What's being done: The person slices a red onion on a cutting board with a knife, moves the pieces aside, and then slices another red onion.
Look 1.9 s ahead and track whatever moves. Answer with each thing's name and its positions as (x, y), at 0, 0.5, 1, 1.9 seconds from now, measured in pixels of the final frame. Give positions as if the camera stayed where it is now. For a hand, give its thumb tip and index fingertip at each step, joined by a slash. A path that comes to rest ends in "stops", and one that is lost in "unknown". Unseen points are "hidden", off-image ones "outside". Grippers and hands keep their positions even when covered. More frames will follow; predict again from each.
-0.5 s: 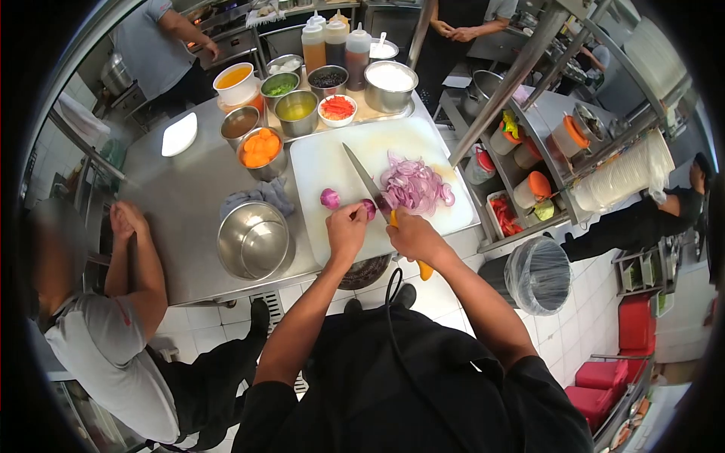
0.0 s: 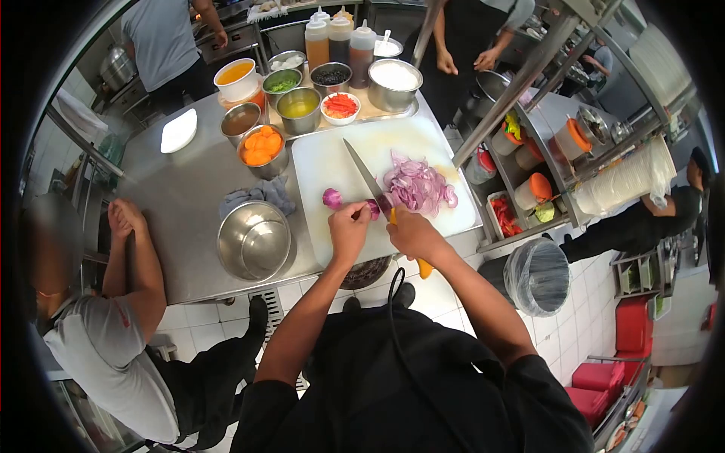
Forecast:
right hand: (391, 234)/(396, 207) (389, 230)/(395, 220) (386, 231)/(391, 219) (389, 233)/(399, 229)

